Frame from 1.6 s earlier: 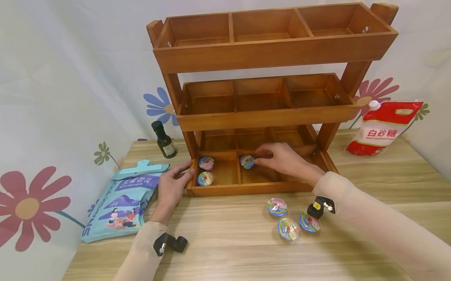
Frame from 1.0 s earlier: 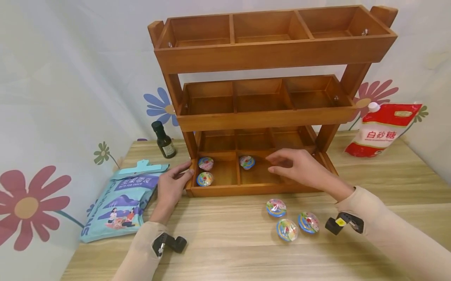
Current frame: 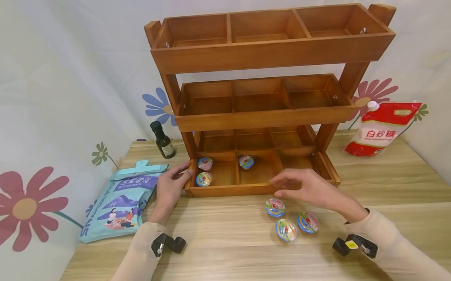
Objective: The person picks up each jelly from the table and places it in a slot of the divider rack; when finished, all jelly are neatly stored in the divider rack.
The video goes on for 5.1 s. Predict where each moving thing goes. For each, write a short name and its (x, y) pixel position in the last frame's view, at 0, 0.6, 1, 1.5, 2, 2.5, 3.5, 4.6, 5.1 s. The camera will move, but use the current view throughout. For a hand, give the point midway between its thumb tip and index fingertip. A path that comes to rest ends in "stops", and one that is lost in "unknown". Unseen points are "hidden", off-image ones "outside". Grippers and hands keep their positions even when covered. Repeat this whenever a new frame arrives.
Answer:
pink jelly cup with blue-rimmed lid: (275, 208) (275, 208) (275, 208) (275, 208) (275, 208) (274, 206) (272, 205) (265, 182) (260, 173)
right hand: (269, 189) (266, 196) (268, 199) (267, 204) (268, 206) (266, 206) (263, 204) (258, 182) (253, 173)

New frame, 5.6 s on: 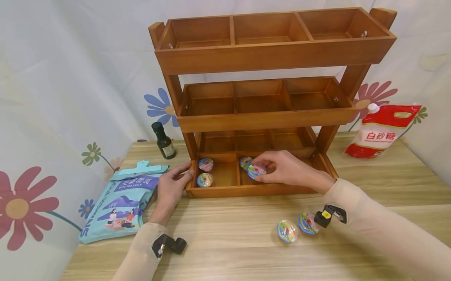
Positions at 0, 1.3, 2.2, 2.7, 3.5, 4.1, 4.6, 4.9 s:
pink jelly cup with blue-rimmed lid: (256, 172) (248, 176) stops
right hand: (249, 172) (241, 175) (242, 177) (243, 176) (259, 170) (276, 183) (286, 197) (291, 203)

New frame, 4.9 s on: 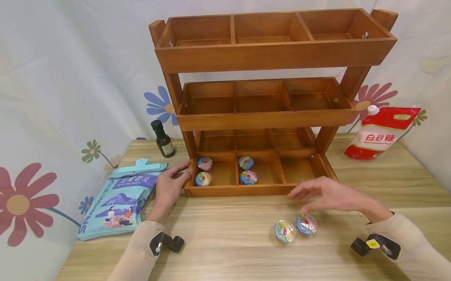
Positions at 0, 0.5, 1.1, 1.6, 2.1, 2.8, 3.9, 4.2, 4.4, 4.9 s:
pink jelly cup with blue-rimmed lid: (307, 224) (307, 224) (306, 224) (305, 222) (304, 220) (302, 208) (295, 170) (293, 166) (293, 164) (290, 162)
right hand: (289, 203) (293, 211) (296, 217) (295, 217) (295, 218) (294, 206) (288, 170) (288, 166) (287, 164) (283, 160)

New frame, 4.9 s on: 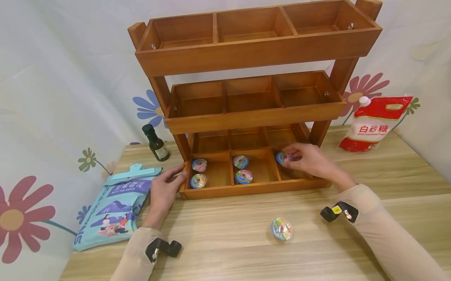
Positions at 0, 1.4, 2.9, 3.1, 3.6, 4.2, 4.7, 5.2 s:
right hand: (278, 158) (276, 157) (280, 172) (276, 179) (272, 195) (273, 212) (274, 223) (276, 227)

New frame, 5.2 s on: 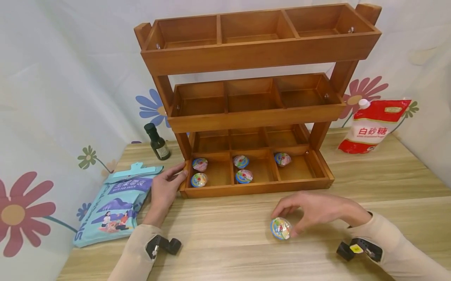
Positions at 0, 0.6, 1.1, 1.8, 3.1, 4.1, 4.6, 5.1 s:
yellow jelly cup with colorful lid: (281, 229) (279, 227) (278, 226) (276, 213) (284, 182) (284, 167) stops
right hand: (275, 226) (273, 226) (271, 225) (270, 212) (278, 182) (278, 167) stops

